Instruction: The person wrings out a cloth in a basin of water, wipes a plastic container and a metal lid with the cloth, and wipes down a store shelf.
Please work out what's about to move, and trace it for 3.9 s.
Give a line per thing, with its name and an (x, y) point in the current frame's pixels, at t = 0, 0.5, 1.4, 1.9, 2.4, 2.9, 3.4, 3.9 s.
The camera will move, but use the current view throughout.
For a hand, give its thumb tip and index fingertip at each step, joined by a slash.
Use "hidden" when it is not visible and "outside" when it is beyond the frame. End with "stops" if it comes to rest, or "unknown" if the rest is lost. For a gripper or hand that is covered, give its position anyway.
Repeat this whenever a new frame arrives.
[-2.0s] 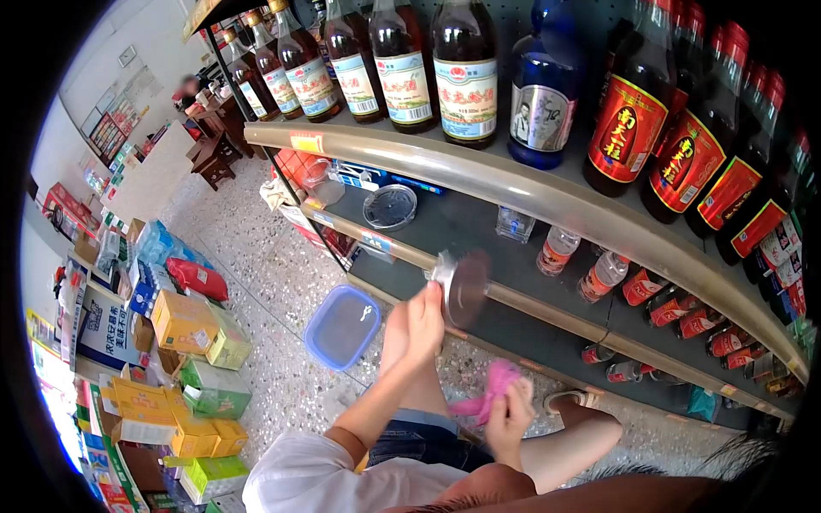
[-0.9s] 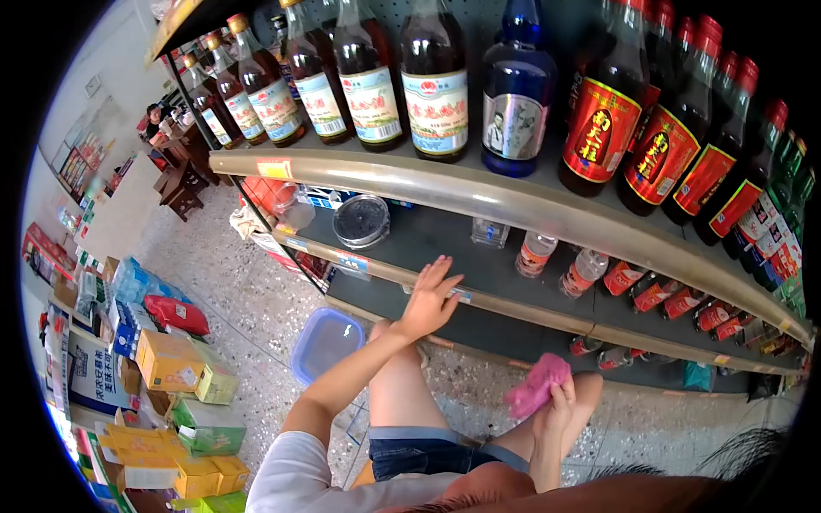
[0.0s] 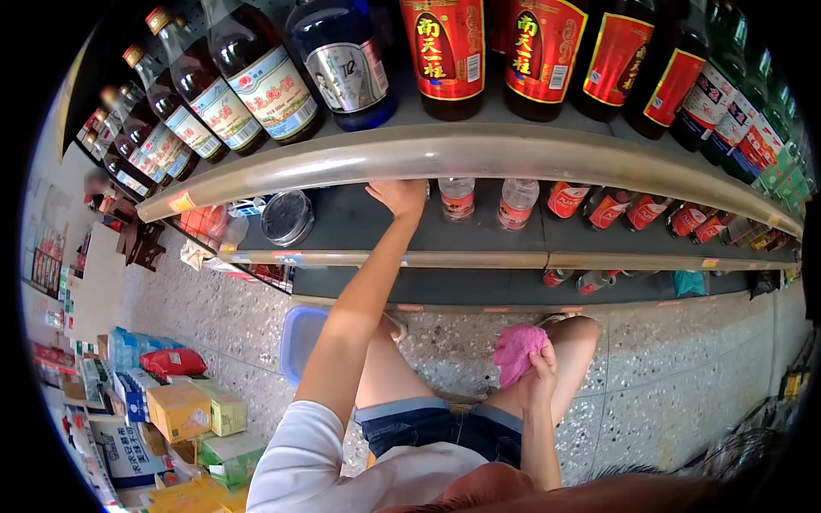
pink cloth: (518, 351) (393, 259) hidden hidden hidden (365, 213) (381, 218) (381, 219)
left hand: (425, 168)/(383, 152) (360, 300)/(342, 286) (338, 307)/(327, 298) stops
right hand: (532, 352)/(533, 332) (395, 266)/(398, 232) unknown

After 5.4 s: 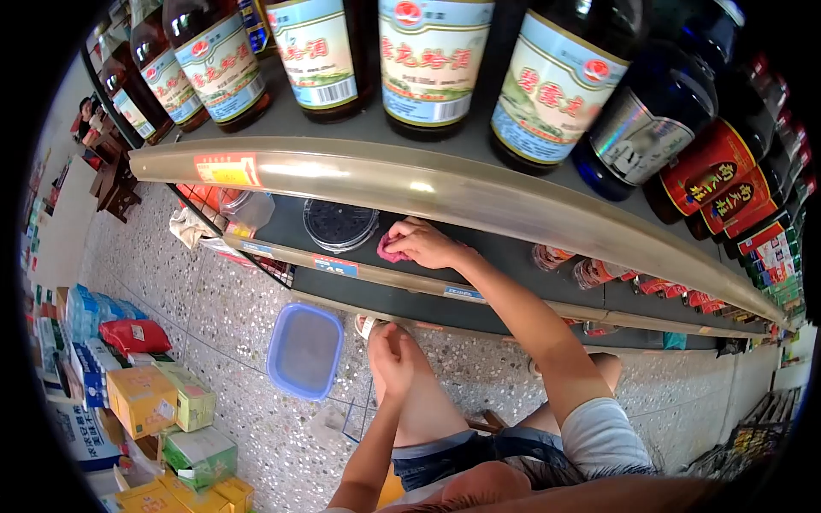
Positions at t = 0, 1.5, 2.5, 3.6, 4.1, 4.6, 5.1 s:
pink cloth: (390, 249) (421, 242) (496, 267) (438, 237) (506, 269) (530, 272) (508, 268)
round metal lid: (340, 222) (329, 216) (324, 219) (324, 224) (334, 226) stops
round black plastic container: (341, 231) (331, 225) (325, 229) (326, 232) (337, 236) stops
left hand: (403, 338)/(393, 328) (351, 248)/(299, 226) (338, 255)/(292, 227) (338, 255)/(292, 228) (451, 237)/(428, 205) (515, 205)/(504, 197) (480, 203)/(468, 193)
right hand: (403, 253)/(390, 252) (381, 236)/(368, 232) (489, 278)/(480, 283) (439, 239)/(422, 238) (505, 280)/(491, 274) stops

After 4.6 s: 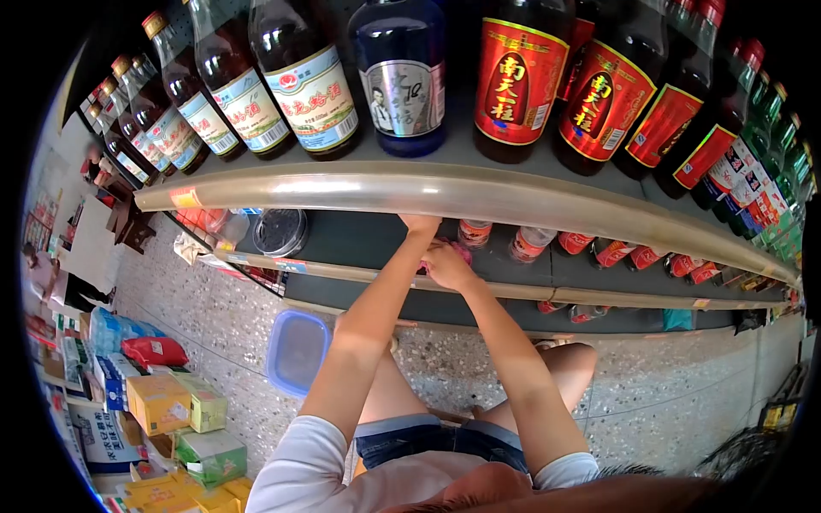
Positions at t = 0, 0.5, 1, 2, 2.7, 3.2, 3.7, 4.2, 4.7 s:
pink cloth: (454, 254) (431, 252) (428, 253) (429, 254) (423, 253) (426, 253) (428, 252) (430, 251) (456, 246)
square clear bottle with blue label: (406, 221) (387, 225) (358, 228) (341, 224) stops
left hand: (436, 193)/(425, 188) (375, 194)/(365, 188) (349, 199)/(322, 187) (400, 213)/(394, 210) (323, 452)/(307, 440) (329, 331)/(323, 321) (403, 187)/(402, 182) (387, 202)/(386, 199) (374, 218)/(367, 222)
right hand: (431, 265)/(413, 259) (426, 263)/(411, 258) (427, 263)/(410, 258) (427, 262)/(410, 257) (426, 263)/(410, 259) (428, 263)/(410, 257) (428, 262)/(411, 258) (427, 261)/(412, 254) (420, 212)/(423, 198)

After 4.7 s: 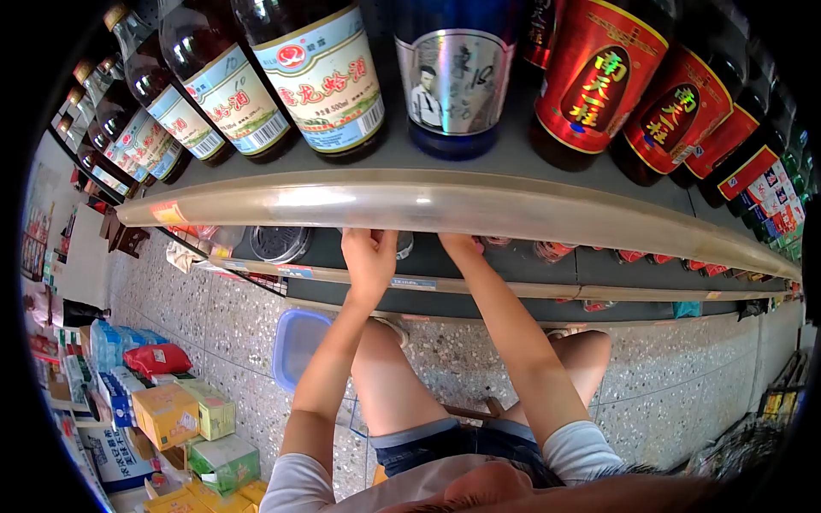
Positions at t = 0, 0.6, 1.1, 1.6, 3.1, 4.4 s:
small round clear glass bottle: (402, 244) (394, 250) (393, 250) (392, 250) (385, 236) (385, 236)
left hand: (392, 221)/(384, 226) (381, 219)/(379, 213) (377, 227)/(374, 219) (379, 219)/(376, 212) (376, 298)/(365, 283) (362, 316)/(353, 304)

